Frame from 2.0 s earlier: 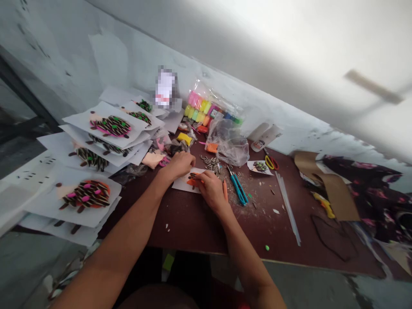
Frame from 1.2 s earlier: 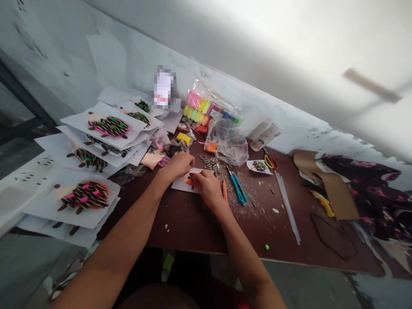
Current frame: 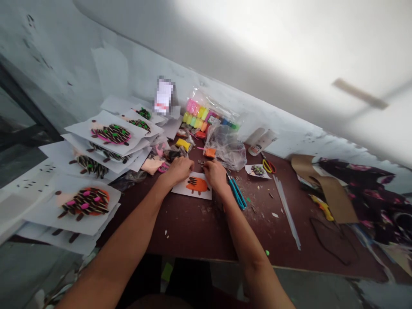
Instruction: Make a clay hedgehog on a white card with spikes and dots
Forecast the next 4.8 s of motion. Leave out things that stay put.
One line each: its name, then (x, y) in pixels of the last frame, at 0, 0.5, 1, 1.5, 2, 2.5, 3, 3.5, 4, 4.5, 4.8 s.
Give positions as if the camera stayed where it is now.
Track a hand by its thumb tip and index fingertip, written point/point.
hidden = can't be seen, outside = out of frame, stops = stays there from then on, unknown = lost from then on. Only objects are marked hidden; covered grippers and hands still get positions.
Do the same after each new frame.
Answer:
right hand: (205, 166)/(203, 167) (204, 166)/(202, 164) (209, 166)/(205, 166) (199, 182)/(194, 183) (193, 183)/(191, 184) (192, 183)/(191, 185) (192, 184)/(191, 186) (204, 174)/(201, 177) (202, 163)/(200, 163) (207, 166)/(204, 165) (198, 182)/(194, 183)

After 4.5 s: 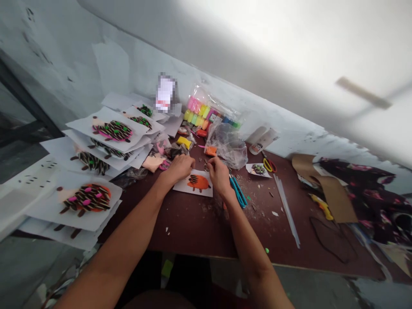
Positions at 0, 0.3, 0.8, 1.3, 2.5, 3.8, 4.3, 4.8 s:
right hand: (208, 164)/(205, 164) (199, 180)/(195, 181) (195, 183)/(190, 183) (194, 183)/(190, 184) (204, 177)/(200, 179) (209, 172)/(204, 171) (196, 184)/(189, 182) (192, 184)/(188, 184)

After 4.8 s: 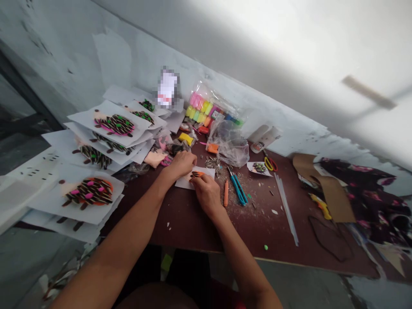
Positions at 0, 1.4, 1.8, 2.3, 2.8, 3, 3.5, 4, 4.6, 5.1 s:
left hand: (190, 163)/(194, 166) (190, 163)/(193, 166) (189, 163)/(194, 165) (190, 164)/(195, 167) (189, 164)/(194, 167) (190, 163)/(196, 164) (204, 161)/(205, 163) (194, 161)/(199, 161) (190, 165)/(194, 166) (190, 165)/(195, 166)
right hand: (194, 180)/(189, 180) (212, 175)/(208, 176) (214, 166)/(211, 165) (207, 164)/(205, 163) (211, 163)/(207, 161) (211, 165)/(208, 164) (207, 163)/(205, 163) (211, 163)/(208, 163) (202, 171)/(196, 170) (201, 171)/(195, 172)

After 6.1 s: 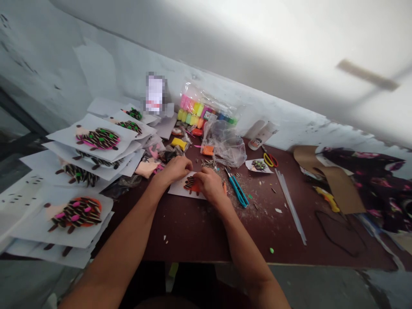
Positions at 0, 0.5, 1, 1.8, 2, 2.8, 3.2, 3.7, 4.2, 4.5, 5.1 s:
right hand: (197, 177)/(192, 178) (210, 170)/(202, 168) (210, 170)/(206, 168) (203, 173)/(202, 173) (206, 170)/(204, 172) (213, 168)/(207, 167) (205, 171)/(201, 170) (202, 173)/(198, 173) (202, 174)/(196, 174) stops

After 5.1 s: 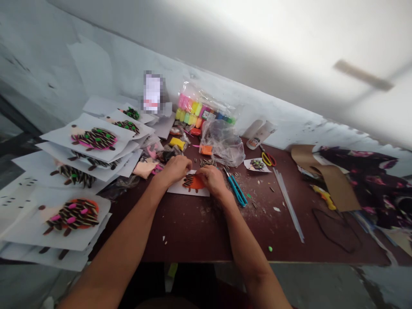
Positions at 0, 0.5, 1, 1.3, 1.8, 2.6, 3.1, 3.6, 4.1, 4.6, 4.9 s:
right hand: (199, 173)/(193, 175) (199, 174)/(193, 175) (208, 169)/(204, 168) (204, 164)/(202, 165) (207, 163)/(204, 162) (198, 160)/(196, 161) (203, 175)/(198, 175) (200, 176)/(193, 176) (199, 176)/(192, 176) stops

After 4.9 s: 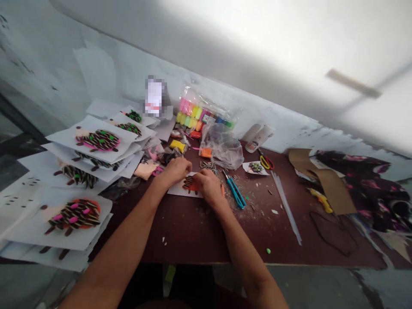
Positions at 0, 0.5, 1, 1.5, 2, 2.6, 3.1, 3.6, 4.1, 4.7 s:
right hand: (196, 179)/(191, 179) (215, 169)/(212, 167) (214, 169)/(211, 168) (213, 170)/(210, 171) (208, 168)/(204, 168) (202, 168)/(198, 166) (205, 175)/(199, 171) (201, 180)/(195, 180) (199, 179)/(194, 180) (196, 179)/(193, 181)

